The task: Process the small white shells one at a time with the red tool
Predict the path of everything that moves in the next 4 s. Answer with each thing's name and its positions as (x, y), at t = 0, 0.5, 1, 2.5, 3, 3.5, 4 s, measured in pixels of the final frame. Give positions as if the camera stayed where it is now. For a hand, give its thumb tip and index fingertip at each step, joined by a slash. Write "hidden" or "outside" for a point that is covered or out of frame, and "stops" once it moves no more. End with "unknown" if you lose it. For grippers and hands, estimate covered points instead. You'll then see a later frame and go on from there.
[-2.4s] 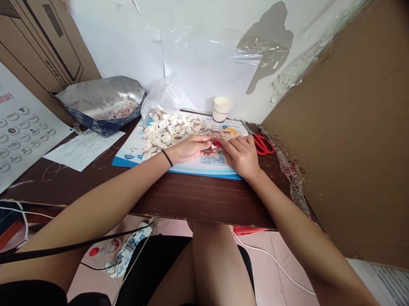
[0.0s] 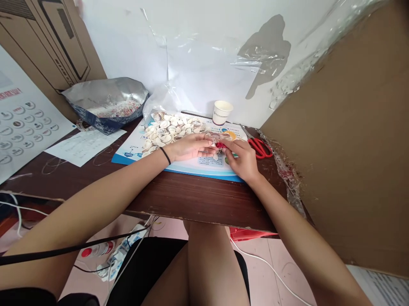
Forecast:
left hand: (213, 145)/(212, 144) (213, 147)/(219, 145) (215, 148)/(220, 148) (214, 147)/(220, 145) (213, 147)/(220, 141) stops

